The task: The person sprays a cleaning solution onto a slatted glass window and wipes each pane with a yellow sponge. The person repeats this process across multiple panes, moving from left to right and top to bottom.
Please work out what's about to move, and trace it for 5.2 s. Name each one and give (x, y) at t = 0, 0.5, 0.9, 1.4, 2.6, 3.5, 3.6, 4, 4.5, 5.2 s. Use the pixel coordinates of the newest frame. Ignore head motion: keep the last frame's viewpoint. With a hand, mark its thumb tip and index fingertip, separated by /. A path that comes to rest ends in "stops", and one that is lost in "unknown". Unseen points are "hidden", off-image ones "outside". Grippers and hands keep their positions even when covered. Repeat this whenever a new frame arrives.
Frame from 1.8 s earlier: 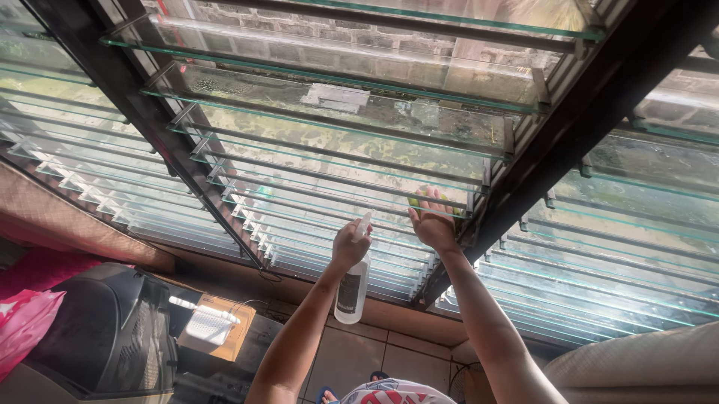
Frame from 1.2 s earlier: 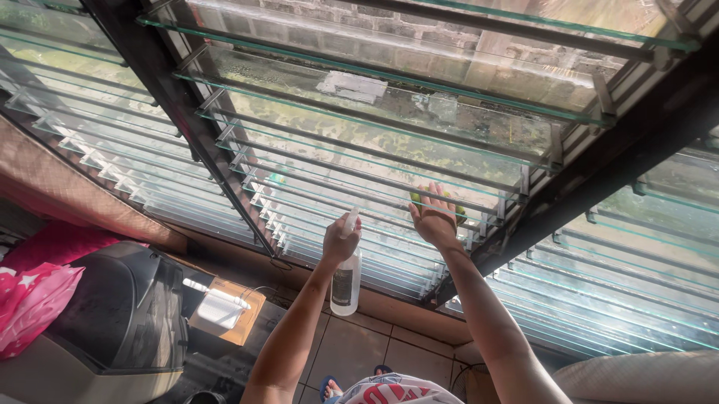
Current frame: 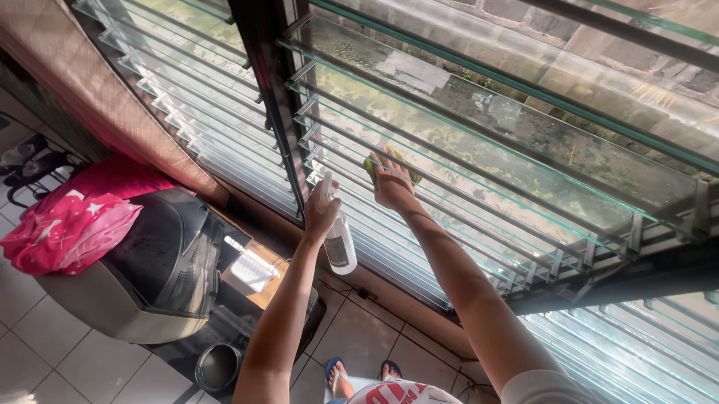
white spray bottle: (338, 238) (312, 236) (307, 224) (322, 227) (374, 248) (421, 246) (420, 251) (425, 255) (419, 256) (418, 255)
yellow-green sponge: (391, 171) (354, 149) (336, 137) (344, 146) (457, 182) (536, 222) (536, 227) (520, 222) (492, 217) (486, 213)
left hand: (338, 201)/(335, 182) (311, 200)/(307, 182) (310, 188)/(307, 169) (330, 190)/(327, 171) (389, 215)/(392, 198) (437, 225)/(438, 205) (434, 223)/(435, 200) (435, 227)/(432, 194) (431, 226)/(427, 195) (429, 230)/(426, 196)
right hand: (378, 183)/(372, 152) (345, 163)/(335, 133) (324, 154)/(313, 126) (320, 152)/(320, 130) (438, 162)/(441, 171) (514, 213)/(520, 203) (512, 217)/(522, 201) (496, 224)/(502, 205) (467, 223)/(469, 201) (465, 233)/(464, 198)

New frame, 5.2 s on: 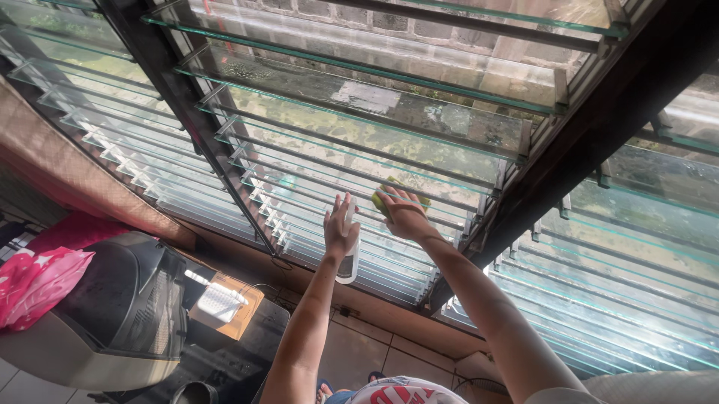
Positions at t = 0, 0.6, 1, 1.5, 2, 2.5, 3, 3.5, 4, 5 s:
white spray bottle: (348, 249) (322, 258) (291, 257) (268, 249) (291, 248) (333, 260) (362, 274) (395, 277) (391, 289) (387, 281)
yellow-green sponge: (400, 200) (348, 188) (306, 176) (270, 164) (303, 171) (385, 200) (438, 227) (441, 247) stops
left hand: (355, 224)/(347, 193) (323, 236)/(311, 209) (291, 233)/(275, 207) (265, 223)/(250, 200) (292, 222)/(287, 204) (340, 234)/(339, 213) (376, 246)/(379, 230) (416, 249)/(419, 238) (427, 249)/(422, 241) (418, 249)/(420, 247)
right hand: (386, 221)/(378, 189) (341, 201)/(326, 177) (303, 188)/(284, 167) (264, 174)/(249, 154) (299, 180)/(283, 161) (380, 209)/(365, 188) (434, 235)/(421, 216) (444, 260)/(435, 242) (445, 263)/(437, 241) (452, 272)/(441, 245)

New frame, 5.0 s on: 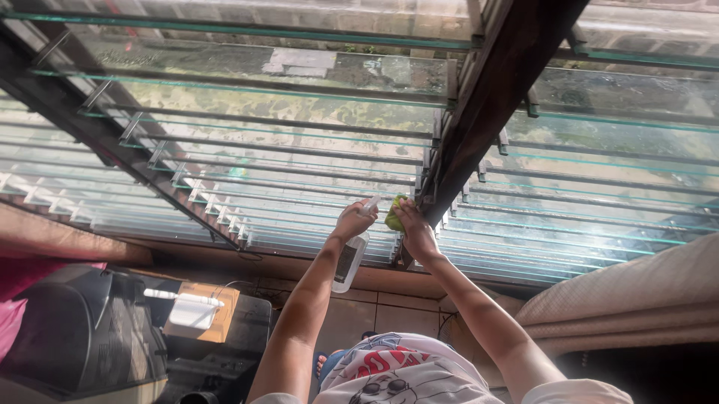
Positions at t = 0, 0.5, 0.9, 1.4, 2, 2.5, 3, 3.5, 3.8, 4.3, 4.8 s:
white spray bottle: (351, 255) (331, 266) (326, 273) (319, 267) (316, 273) (326, 263) (318, 261) (303, 268) (294, 264) (273, 274) (262, 263)
yellow-green sponge: (397, 213) (386, 203) (379, 190) (377, 191) (336, 191) (393, 195) (387, 187) (384, 193) (367, 191) (292, 182) (302, 193)
left hand: (374, 216)/(375, 213) (346, 218)/(344, 212) (337, 226)/(338, 222) (324, 220)/(325, 216) (323, 230)/(322, 221) (333, 224)/(333, 213) (327, 225)/(327, 215) (307, 223)/(307, 218) (297, 225)/(297, 219) (274, 236)/(274, 226) (265, 218)/(266, 211)
right hand: (411, 231)/(395, 206) (388, 216)/(379, 195) (359, 201)/(361, 179) (359, 202)/(359, 180) (315, 202)/(314, 179) (370, 198)/(387, 180) (369, 195)/(380, 176) (364, 204)/(374, 182) (346, 200)/(352, 177) (272, 195)/(275, 175) (284, 210)/(280, 187)

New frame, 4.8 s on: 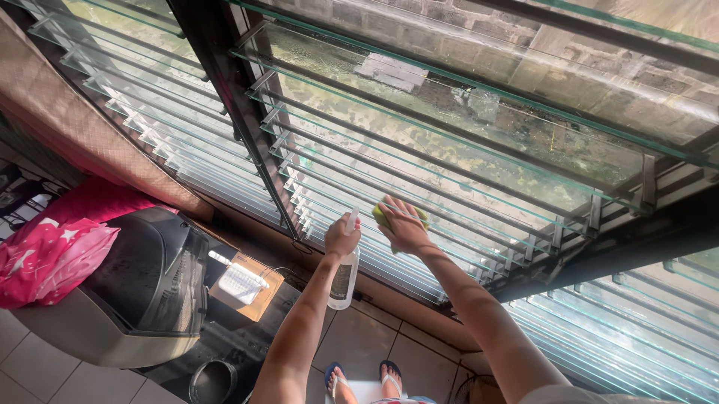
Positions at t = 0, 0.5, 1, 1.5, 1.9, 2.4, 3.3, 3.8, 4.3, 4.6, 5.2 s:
white spray bottle: (343, 272) (330, 263) (306, 256) (287, 251) (283, 254) (264, 268) (320, 264) (354, 264) (372, 270) (368, 268) (356, 273)
yellow-green sponge: (400, 215) (398, 213) (356, 201) (325, 188) (295, 173) (303, 157) (395, 200) (465, 219) (489, 236) (487, 241) (446, 221)
left hand: (357, 229)/(358, 222) (339, 225)/(340, 215) (309, 216)/(310, 207) (284, 204)/(283, 200) (284, 216)/(281, 206) (268, 230)/(265, 216) (328, 228)/(327, 217) (367, 230)/(367, 216) (389, 237)/(390, 224) (385, 239)/(382, 222) (365, 240)/(362, 227)
right hand: (379, 228)/(380, 203) (377, 226)/(379, 202) (337, 217)/(337, 190) (308, 205)/(304, 179) (276, 181)/(275, 162) (285, 161)/(292, 142) (377, 199)/(384, 181) (444, 220)/(455, 200) (467, 233)/(483, 214) (462, 248)/(472, 224) (439, 240)/(426, 210)

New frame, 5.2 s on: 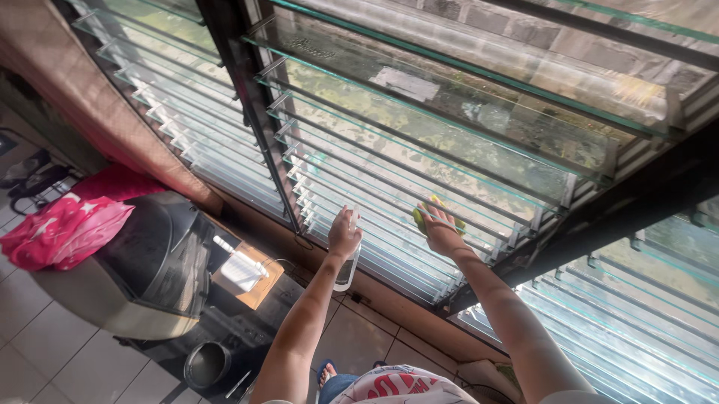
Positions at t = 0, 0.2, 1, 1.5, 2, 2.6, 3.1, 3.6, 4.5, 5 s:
white spray bottle: (347, 260) (336, 262) (307, 245) (295, 233) (298, 238) (332, 251) (356, 263) (368, 275) (368, 273) (346, 271)
yellow-green sponge: (437, 218) (413, 209) (337, 178) (309, 166) (321, 156) (382, 190) (426, 208) (461, 226) (457, 236) (409, 210)
left hand: (359, 230)/(357, 217) (347, 228)/(345, 217) (311, 212)/(305, 199) (298, 206)/(288, 188) (300, 211)/(292, 191) (337, 224)/(333, 205) (364, 235)/(364, 221) (380, 247)/(382, 233) (381, 246)/(380, 232) (356, 242)/(355, 228)
right hand: (430, 236)/(419, 206) (407, 219)/(394, 194) (330, 186)/(323, 164) (301, 175)/(295, 151) (293, 167)/(311, 141) (363, 183)/(375, 177) (408, 203)/(419, 196) (442, 218)/(454, 208) (434, 251)/(440, 218) (402, 218)/(391, 196)

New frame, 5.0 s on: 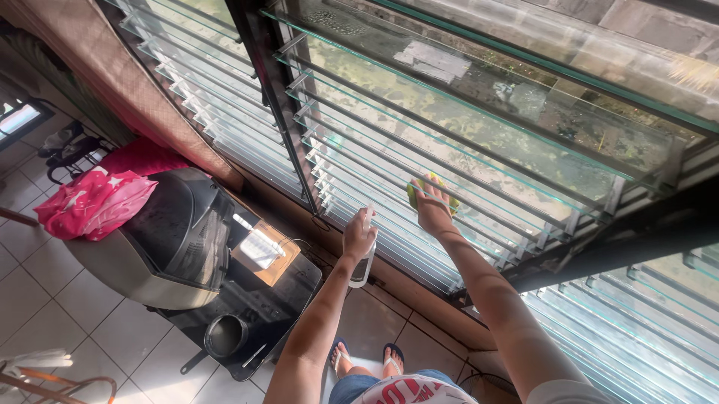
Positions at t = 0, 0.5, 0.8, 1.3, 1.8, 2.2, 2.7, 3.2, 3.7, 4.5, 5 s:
white spray bottle: (363, 257) (343, 247) (329, 238) (312, 223) (311, 235) (334, 239) (377, 258) (403, 266) (420, 283) (421, 294) (410, 286)
yellow-green sponge: (431, 196) (396, 182) (370, 167) (340, 150) (330, 143) (370, 160) (429, 196) (478, 227) (499, 256) (487, 272) (476, 249)
left hand: (374, 228)/(373, 213) (353, 219)/(351, 204) (339, 210)/(336, 196) (320, 197)/(317, 184) (317, 209)/(315, 192) (345, 216)/(346, 203) (393, 232)/(396, 215) (422, 242)/(427, 228) (448, 263)/(453, 251) (449, 264)/(451, 258) (430, 259)/(431, 247)
right hand: (423, 205)/(413, 181) (390, 192)/(380, 166) (364, 178)/(355, 153) (331, 158)/(324, 134) (324, 148)/(318, 128) (362, 166)/(358, 146) (419, 198)/(415, 178) (468, 228)/(465, 208) (498, 269)/(496, 246) (491, 286)/(494, 263) (451, 248)/(470, 231)

